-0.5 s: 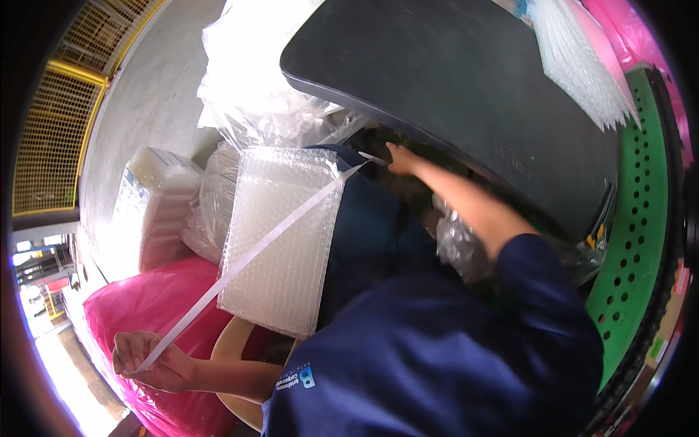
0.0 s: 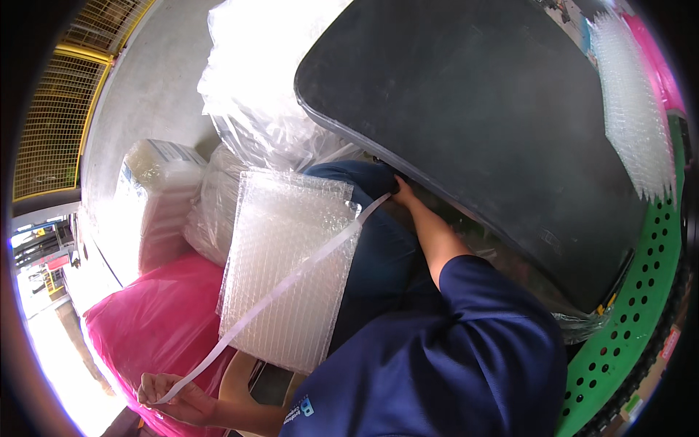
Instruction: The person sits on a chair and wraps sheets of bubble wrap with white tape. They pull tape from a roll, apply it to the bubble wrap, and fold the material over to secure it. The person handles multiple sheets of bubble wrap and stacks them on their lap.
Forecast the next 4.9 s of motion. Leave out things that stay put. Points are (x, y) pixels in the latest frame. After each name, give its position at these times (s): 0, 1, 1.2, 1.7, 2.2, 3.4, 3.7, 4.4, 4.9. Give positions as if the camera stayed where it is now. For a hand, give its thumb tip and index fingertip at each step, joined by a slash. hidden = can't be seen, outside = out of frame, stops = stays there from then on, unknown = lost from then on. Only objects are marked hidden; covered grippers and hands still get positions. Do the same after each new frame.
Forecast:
white tape roll: (403, 178) (425, 190) (427, 195) (434, 217) (454, 288) (606, 211) stops
clear bubble wrap sheet: (288, 271) (288, 271) (288, 271) (288, 271) (288, 271) (300, 260) (315, 275) (313, 296) (302, 314)
stack of bubble wrap sheets: (288, 269) (288, 269) (288, 269) (288, 269) (288, 269) (301, 257) (315, 273) (312, 296) (305, 299)
left hand: (144, 397)/(146, 399) (184, 308)/(174, 294) (184, 312)/(174, 299) (185, 322)/(176, 308) (187, 296)/(178, 279) (266, 208)/(214, 176) (282, 237)/(243, 188) (319, 282)/(275, 234) (340, 280)/(334, 264)
right hand: (386, 195)/(395, 173) (403, 219)/(395, 201) (397, 216)/(396, 191) (433, 205)/(439, 203) (504, 320)/(516, 304) (514, 311)/(513, 302) (643, 375)/(639, 371) (644, 380)/(642, 370) (397, 298)/(396, 295)

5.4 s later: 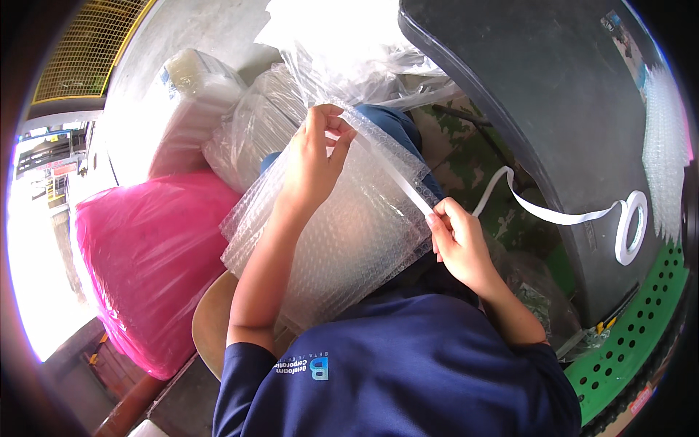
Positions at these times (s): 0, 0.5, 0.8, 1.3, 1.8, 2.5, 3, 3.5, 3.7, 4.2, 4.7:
clear bubble wrap sheet: (331, 224) (333, 222) (331, 222) (333, 221) (333, 220) (335, 216) (331, 215) (335, 212) (333, 214) (493, 31) (517, 58)
left hand: (351, 132)/(338, 115) (353, 134)/(338, 113) (353, 132)/(337, 108) (354, 134)/(340, 105) (350, 130)/(331, 100) (441, 211)/(435, 209) (439, 209)/(435, 204) (343, 220)/(313, 160) (322, 223)/(298, 186) outside (384, 151)/(369, 112)
right hand: (428, 217)/(435, 225) (430, 208)/(437, 217) (429, 206)/(436, 215) (425, 202)/(434, 216) (426, 204)/(440, 222) (446, 216)/(455, 223) (448, 228)/(454, 232) (426, 251)/(438, 242) (417, 244)/(431, 234) (417, 233)/(426, 226) (462, 215)/(463, 194)

